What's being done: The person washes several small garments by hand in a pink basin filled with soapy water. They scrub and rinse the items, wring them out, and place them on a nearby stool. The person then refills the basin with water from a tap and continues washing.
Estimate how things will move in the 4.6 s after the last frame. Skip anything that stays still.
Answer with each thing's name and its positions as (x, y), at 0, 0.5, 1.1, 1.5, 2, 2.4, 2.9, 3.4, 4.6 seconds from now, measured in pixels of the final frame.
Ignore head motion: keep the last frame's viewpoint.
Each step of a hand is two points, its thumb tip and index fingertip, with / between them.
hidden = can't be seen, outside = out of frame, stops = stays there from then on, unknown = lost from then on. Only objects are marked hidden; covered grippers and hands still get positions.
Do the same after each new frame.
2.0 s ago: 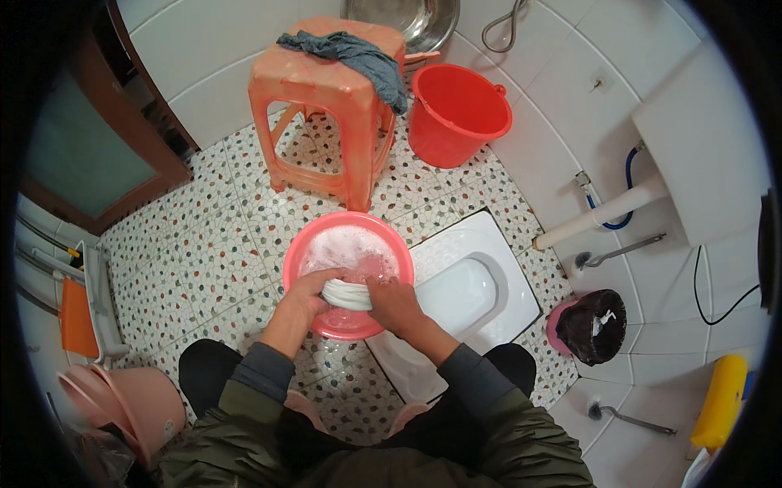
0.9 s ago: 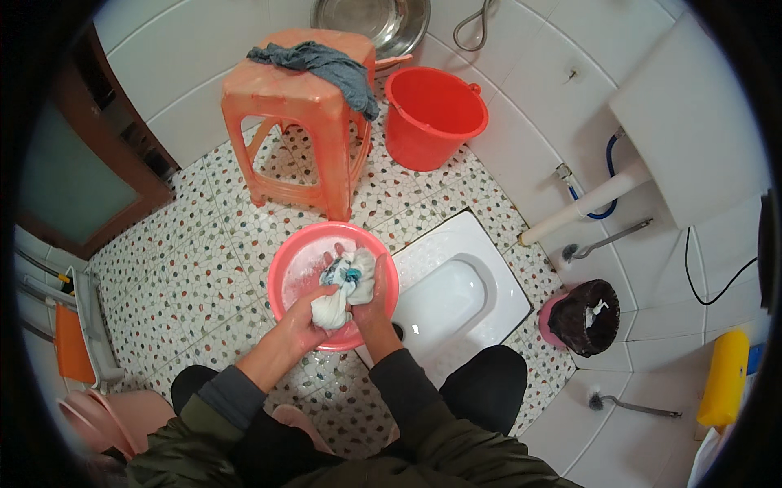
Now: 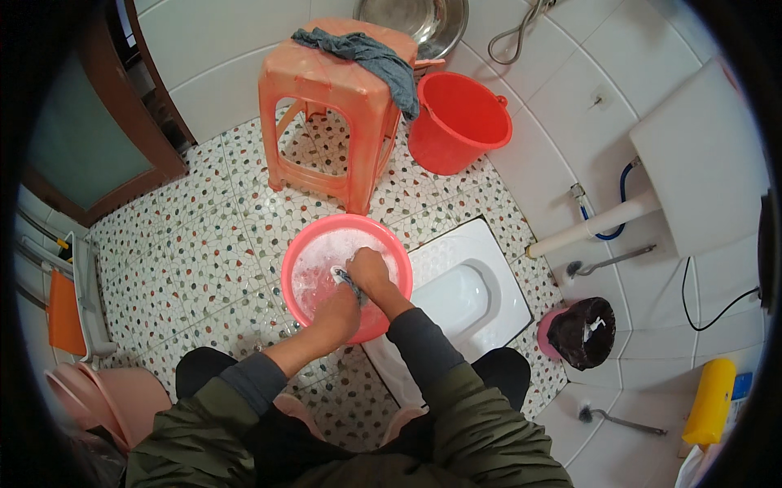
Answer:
white garment with blue print: (345, 282) (339, 310) (360, 282) (351, 286) (332, 275) (347, 269) (367, 278) (348, 286) hidden
left hand: (354, 309)/(343, 298) (362, 313)/(355, 305) (356, 274)/(381, 292) (366, 290)/(367, 291) (340, 290)/(328, 278) (357, 281)/(352, 266) (361, 262)/(378, 275) (365, 292)/(364, 295) (346, 303)/(336, 303)
right hand: (347, 258)/(355, 261) (324, 256)/(339, 258) (388, 278)/(357, 269) (352, 246)/(347, 240) (347, 247)/(346, 248) (364, 239)/(359, 235) (422, 237)/(373, 210) (350, 246)/(343, 242) (347, 260)/(346, 261)

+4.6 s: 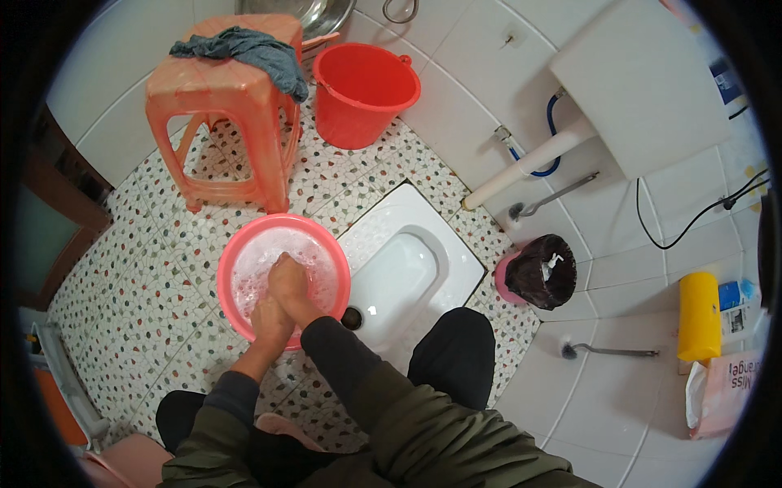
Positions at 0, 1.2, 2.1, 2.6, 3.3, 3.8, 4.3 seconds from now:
white garment with blue print: hidden (210, 272) (152, 456) (204, 462) (219, 455) (223, 464) (231, 471)
pink plastic basin: (283, 281) (284, 282) (250, 382) (360, 341) (460, 413) (466, 377) (469, 356)
left hand: (291, 306)/(282, 309) (217, 277)/(220, 274) (164, 460)/(167, 447) (219, 475)/(217, 462) (232, 471)/(228, 455) (238, 479)/(231, 463) (246, 486)/(238, 471)
right hand: (280, 261)/(280, 263) (331, 304)/(327, 303) (302, 421)/(293, 416) (398, 385)/(393, 377) (480, 455)/(476, 447) (479, 419)/(476, 415) (479, 405)/(475, 397)

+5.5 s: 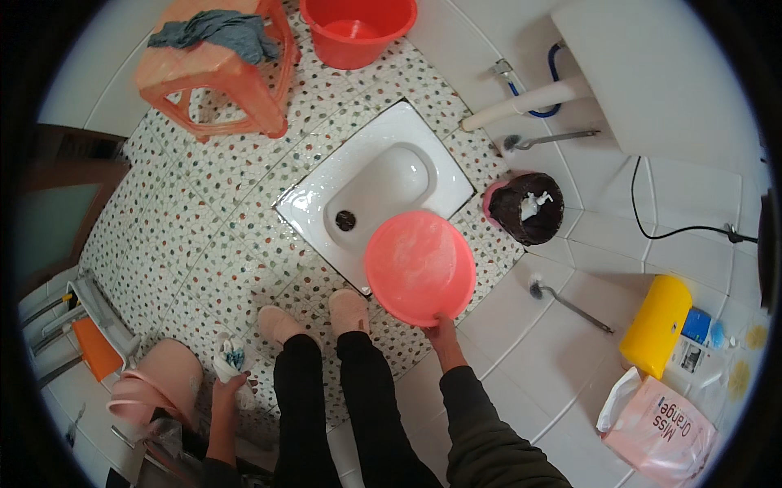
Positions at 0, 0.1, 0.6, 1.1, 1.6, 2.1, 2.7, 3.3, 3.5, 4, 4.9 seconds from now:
white garment with blue print: (231, 362) (238, 364) (250, 369) (253, 376) (250, 381) (171, 386) (191, 369) (231, 366) (243, 370) (278, 367) (287, 335)
pink plastic basin: (420, 268) (419, 268) (390, 260) (383, 257) (354, 259) (230, 293) (323, 247) (446, 260) (440, 251) (476, 220) (438, 232)
left hand: (243, 378)/(241, 368) (245, 378)/(243, 368) (248, 385)/(247, 375) (245, 388)/(245, 381) (241, 388)/(240, 381) (171, 382)/(172, 370) (200, 370)/(203, 358) (237, 373)/(236, 361) (239, 380)/(240, 370) (249, 387)/(250, 380) (239, 369)/(242, 361)
right hand: (436, 312)/(431, 306) (436, 311)/(432, 305) (406, 307)/(404, 300) (403, 296)/(401, 291) (366, 308)/(364, 301) (255, 336)/(252, 332) (333, 295)/(331, 291) (465, 290)/(465, 288) (466, 270)/(469, 269) (487, 216)/(511, 185) (467, 234)/(472, 225)

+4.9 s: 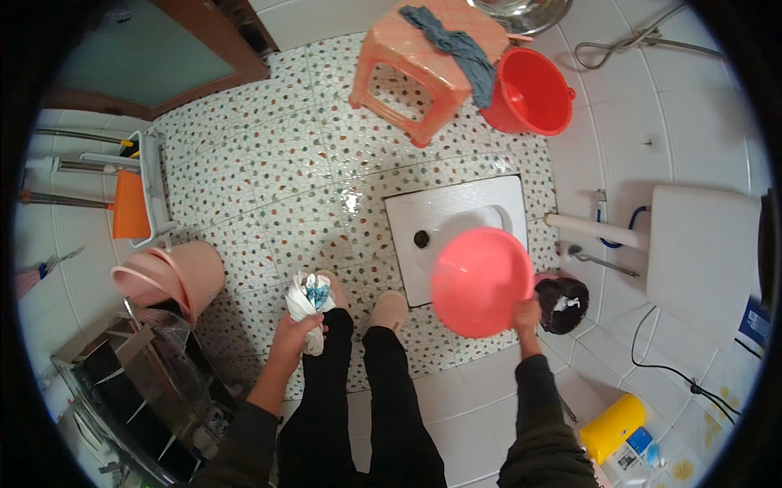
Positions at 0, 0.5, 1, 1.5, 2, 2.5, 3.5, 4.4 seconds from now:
white garment with blue print: (310, 304) (338, 262) stops
pink plastic basin: (481, 282) (348, 265) (314, 257) (288, 266) (260, 340) (141, 481) (170, 476) outside
gray-blue garment: (458, 50) (458, 50) (458, 50) (411, 62) outside stops
left hand: (315, 319)/(312, 312) (312, 307)/(279, 282) (264, 313)/(263, 296) (257, 339)/(256, 324) (259, 419)/(254, 400) outside outside outside
right hand: (502, 293)/(507, 288) (412, 289)/(408, 274) (438, 108)/(472, 85) (443, 76)/(441, 71) (283, 435)/(259, 387) outside outside unknown

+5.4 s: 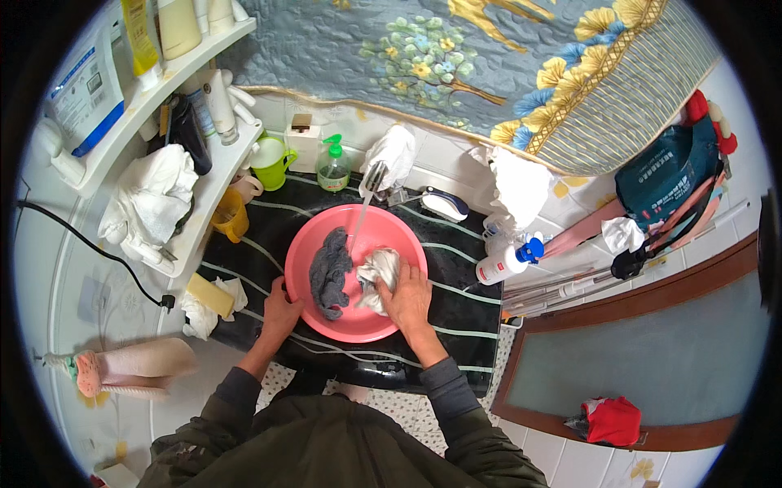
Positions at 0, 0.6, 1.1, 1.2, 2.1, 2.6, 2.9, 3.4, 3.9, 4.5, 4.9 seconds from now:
pink plastic basin: (356, 272) (353, 271) (351, 271) (350, 271) (344, 258) (343, 262) (350, 268) (349, 265) (375, 280) stops
left hand: (300, 299)/(284, 276) (300, 297)/(285, 265) (299, 296)/(282, 264) (298, 295)/(282, 264) (280, 276)/(267, 248) (281, 286)/(271, 259) (290, 296)/(280, 265) (290, 291)/(280, 267) (379, 347)/(396, 337) (401, 427)/(413, 423) (375, 432)/(382, 428)
right hand: (385, 280)/(400, 259) (397, 292)/(403, 285) (395, 293)/(401, 286) (396, 293)/(400, 286) (355, 316)/(360, 309) (355, 319)/(357, 314) (361, 325)/(364, 320) (394, 364)/(403, 352) (361, 486)/(364, 486) (301, 487)/(300, 486) outside/(313, 486)

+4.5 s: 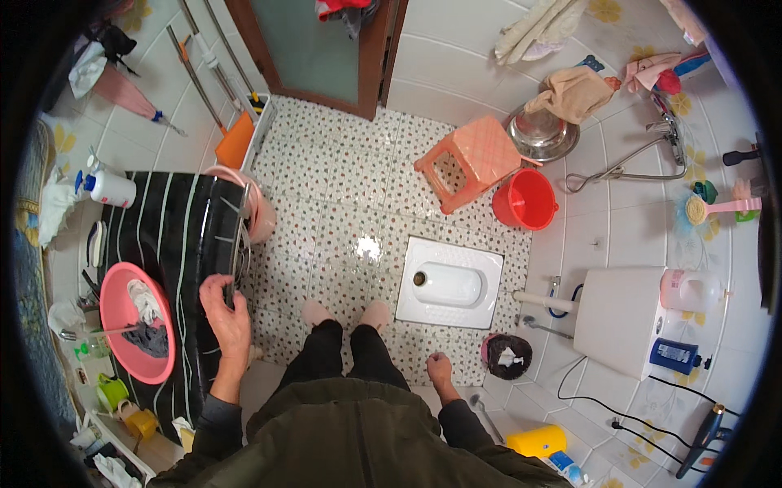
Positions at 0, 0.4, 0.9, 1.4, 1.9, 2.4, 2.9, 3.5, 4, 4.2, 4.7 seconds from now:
left hand: (237, 296)/(230, 281) (279, 308)/(274, 299) (307, 299)/(303, 293) (303, 303)/(301, 300) (300, 302)/(298, 302) (316, 309)/(314, 307) (316, 312)/(314, 309) (270, 300)/(271, 294) (169, 330)/(162, 330) (171, 330)/(155, 339) (180, 338)/(173, 334)
right hand: (429, 357)/(430, 357) (429, 341)/(429, 343) (428, 364)/(431, 363) (415, 382)/(417, 382) (412, 386)/(413, 387) (412, 387)/(412, 388) (413, 384)/(413, 386) (422, 296)/(420, 298) (169, 290)/(169, 289) (163, 326)/(162, 323) (176, 314)/(171, 305)

